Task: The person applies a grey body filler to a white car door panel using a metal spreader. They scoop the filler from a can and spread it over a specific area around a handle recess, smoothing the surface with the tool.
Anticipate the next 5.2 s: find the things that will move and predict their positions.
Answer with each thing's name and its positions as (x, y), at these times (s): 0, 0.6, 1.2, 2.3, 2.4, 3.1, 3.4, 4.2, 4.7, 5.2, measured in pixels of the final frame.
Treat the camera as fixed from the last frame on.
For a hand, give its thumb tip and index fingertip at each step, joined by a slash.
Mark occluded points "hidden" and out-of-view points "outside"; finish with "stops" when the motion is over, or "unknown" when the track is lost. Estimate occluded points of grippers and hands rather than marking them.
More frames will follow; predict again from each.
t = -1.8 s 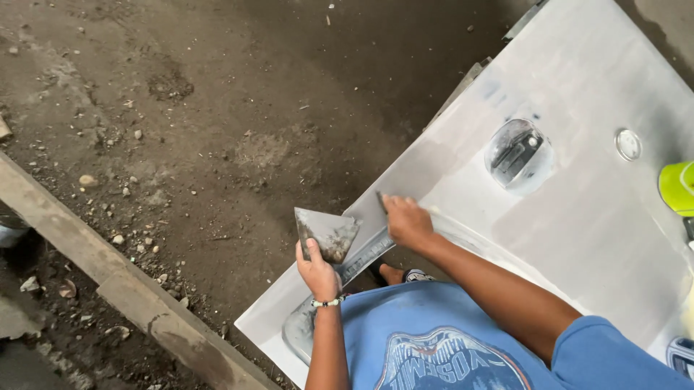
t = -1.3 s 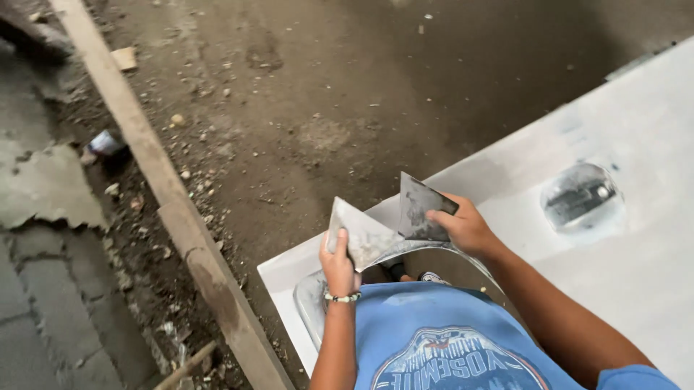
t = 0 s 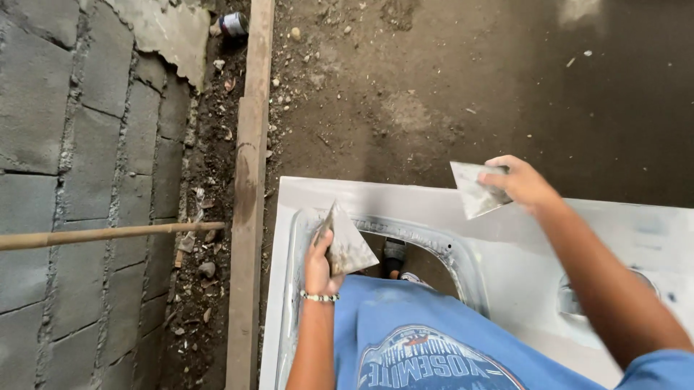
triangular metal filler spreader: (347, 245) (366, 257) (349, 262) (287, 300) (289, 305) (321, 312) (320, 313) (321, 302) (316, 309) (341, 317)
triangular metal filler spreader: (478, 187) (460, 204) (399, 210) (373, 262) (391, 262) (401, 248) (378, 251) (331, 262) (337, 258) (360, 320)
left hand: (330, 232)/(336, 219) (348, 245)/(348, 239) (329, 254)/(333, 249) (263, 312)/(264, 297) (266, 317)/(266, 302) (299, 318)/(300, 305) (300, 320)/(301, 308) (302, 311)/(300, 304) (298, 317)/(299, 306) (310, 316)/(319, 300)
right hand: (482, 179)/(485, 166) (458, 195)/(454, 198) (399, 201)/(396, 204) (385, 260)/(382, 252) (406, 253)/(393, 238) (406, 263)/(411, 260) (381, 264)/(392, 262) (337, 274)/(341, 267) (341, 273)/(343, 266) (369, 324)/(355, 315)

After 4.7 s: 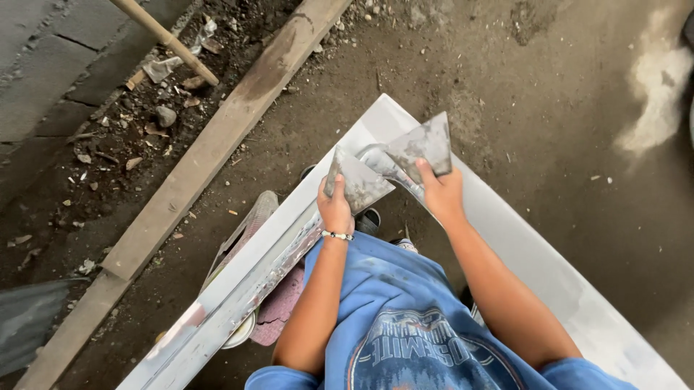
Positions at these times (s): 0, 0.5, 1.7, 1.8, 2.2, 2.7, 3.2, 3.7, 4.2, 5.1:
triangular metal filler spreader: (356, 182) (385, 199) (381, 211) (384, 212) (373, 205) (349, 190) (345, 193) (340, 197) (340, 208) (343, 204)
triangular metal filler spreader: (424, 147) (434, 201) (487, 210) (450, 218) (434, 216) (425, 234) (476, 210) (453, 185) (448, 184) (422, 165)
left hand: (339, 176)/(339, 170) (362, 178)/(373, 173) (364, 183)/(384, 185) (365, 183)/(382, 182) (352, 190)/(350, 186) (316, 181)/(325, 174) (316, 182)/(326, 176) (313, 188)/(320, 184) (316, 199)/(319, 195) (319, 196)/(325, 193)
right hand: (420, 161)/(420, 159) (440, 208)/(433, 194) (484, 236)/(481, 234) (462, 235)/(458, 212) (438, 235)/(433, 213) (433, 246)/(424, 242) (474, 223)/(469, 218) (448, 196)/(443, 197) (445, 195)/(441, 194) (421, 179)/(422, 178)

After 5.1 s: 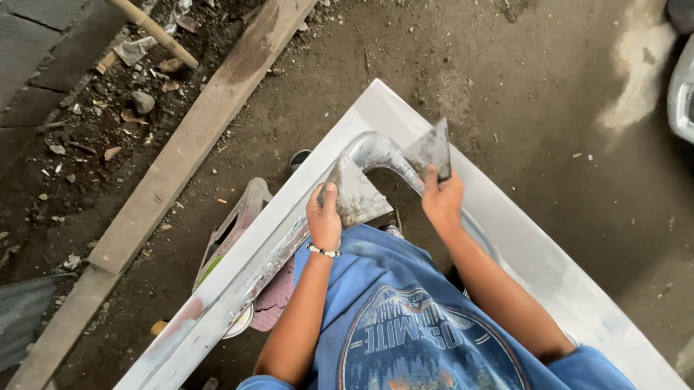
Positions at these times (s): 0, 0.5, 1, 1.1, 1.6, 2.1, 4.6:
triangular metal filler spreader: (354, 193) (354, 193) (368, 181) (371, 179) (369, 180) (366, 184) (414, 124)
triangular metal filler spreader: (430, 152) (426, 153) (424, 154) (428, 158) (425, 158) (451, 167) hidden
left hand: (330, 185)/(335, 183) (331, 186)/(335, 183) (348, 175)/(344, 173) (351, 173)/(345, 172) (351, 177)/(347, 173) (344, 182)/(345, 179) (379, 104)/(385, 103)
right hand: (431, 165)/(430, 164) (427, 167)/(431, 163) (427, 171)/(436, 163) (431, 173)/(435, 167) (428, 176)/(435, 170) (448, 178)/(441, 169) unknown

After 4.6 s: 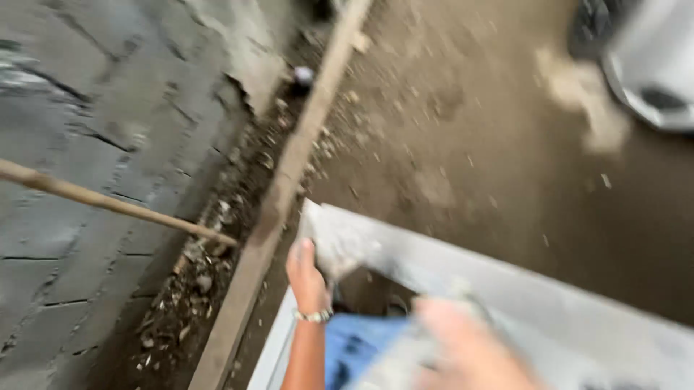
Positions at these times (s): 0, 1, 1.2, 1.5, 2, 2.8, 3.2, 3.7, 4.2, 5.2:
triangular metal filler spreader: (336, 241) (338, 279) (344, 282) (345, 269) (328, 245) (341, 236) (323, 237) (317, 234) (315, 237) (299, 235)
triangular metal filler spreader: hidden (416, 263) (406, 257) (410, 241) (461, 242) (436, 244) (419, 241) (401, 233) (375, 223) (358, 213)
left hand: (303, 239)/(311, 234) (311, 275)/(323, 268) (318, 277)/(325, 269) (323, 261)/(331, 259) (310, 229)/(317, 233) (321, 224)/(329, 223) (305, 226)/(313, 225) (298, 224)/(306, 223) (296, 228)/(304, 227) (277, 232)/(287, 228)

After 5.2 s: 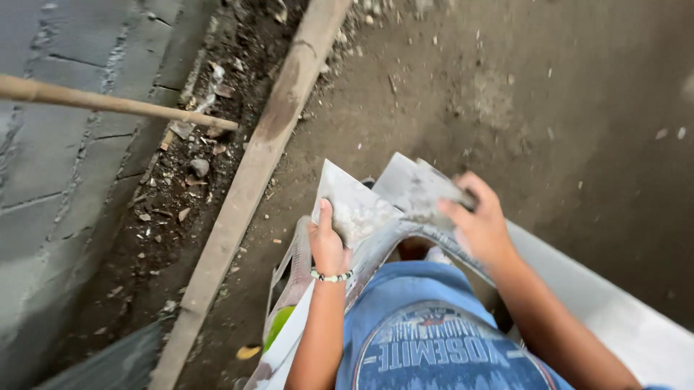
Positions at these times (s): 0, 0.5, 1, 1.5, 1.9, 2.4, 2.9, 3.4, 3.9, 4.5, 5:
triangular metal filler spreader: (351, 205) (369, 224) (377, 242) (383, 265) (384, 270) (376, 277) (360, 259) (367, 240) (364, 234) (361, 233) (363, 239)
triangular metal filler spreader: (436, 194) (422, 269) (453, 272) (429, 270) (422, 259) (377, 189) (356, 177) (354, 175) (373, 164) (363, 159) (390, 171)
left hand: (326, 200)/(338, 192) (335, 225)/(349, 214) (344, 245)/(360, 231) (373, 284)/(367, 264) (392, 285)/(383, 266) (350, 276)/(359, 266) (329, 262)/(337, 249) (334, 242)/(343, 232) (332, 237)/(345, 230) (330, 238)/(343, 228) (331, 241)/(339, 231)
right hand: (440, 206)/(450, 201) (441, 274)/(444, 250) (476, 271)/(479, 242) (439, 272)/(431, 245) (425, 258)/(418, 230) (402, 192)/(375, 185) (377, 170)/(360, 173) (369, 170)/(355, 171) (392, 183)/(365, 181) (377, 175)/(357, 173) (403, 190)/(378, 187)

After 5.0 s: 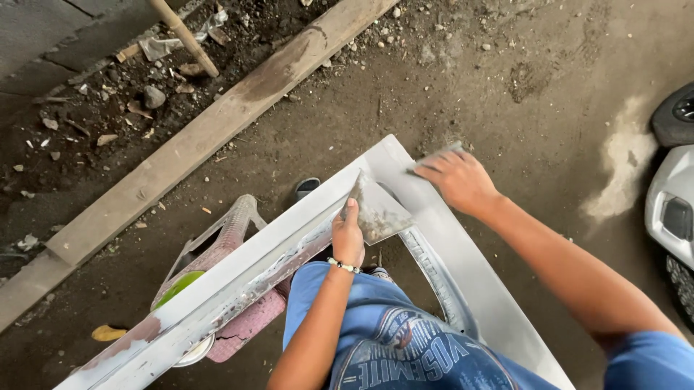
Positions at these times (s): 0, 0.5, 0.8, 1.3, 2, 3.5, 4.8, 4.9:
triangular metal filler spreader: (376, 211) (377, 208) (375, 211) (400, 215) (384, 219) (394, 214) (391, 216) (405, 232)
triangular metal filler spreader: (436, 159) (409, 134) (428, 162) (461, 212) (491, 242) (461, 219) (441, 184) (435, 181)
left hand: (351, 201)/(350, 197) (349, 199)/(350, 198) (348, 201)/(349, 200) (378, 207)/(380, 198) (366, 207)/(372, 200) (373, 207)/(378, 200) (371, 208)/(376, 201) (385, 215)/(386, 208)
right hand: (439, 179)/(418, 169) (419, 153)/(395, 145) (434, 185)/(408, 176) (470, 223)/(464, 201) (500, 233)/(490, 224) (477, 236)/(474, 214) (453, 192)/(448, 174) (454, 188)/(452, 168)

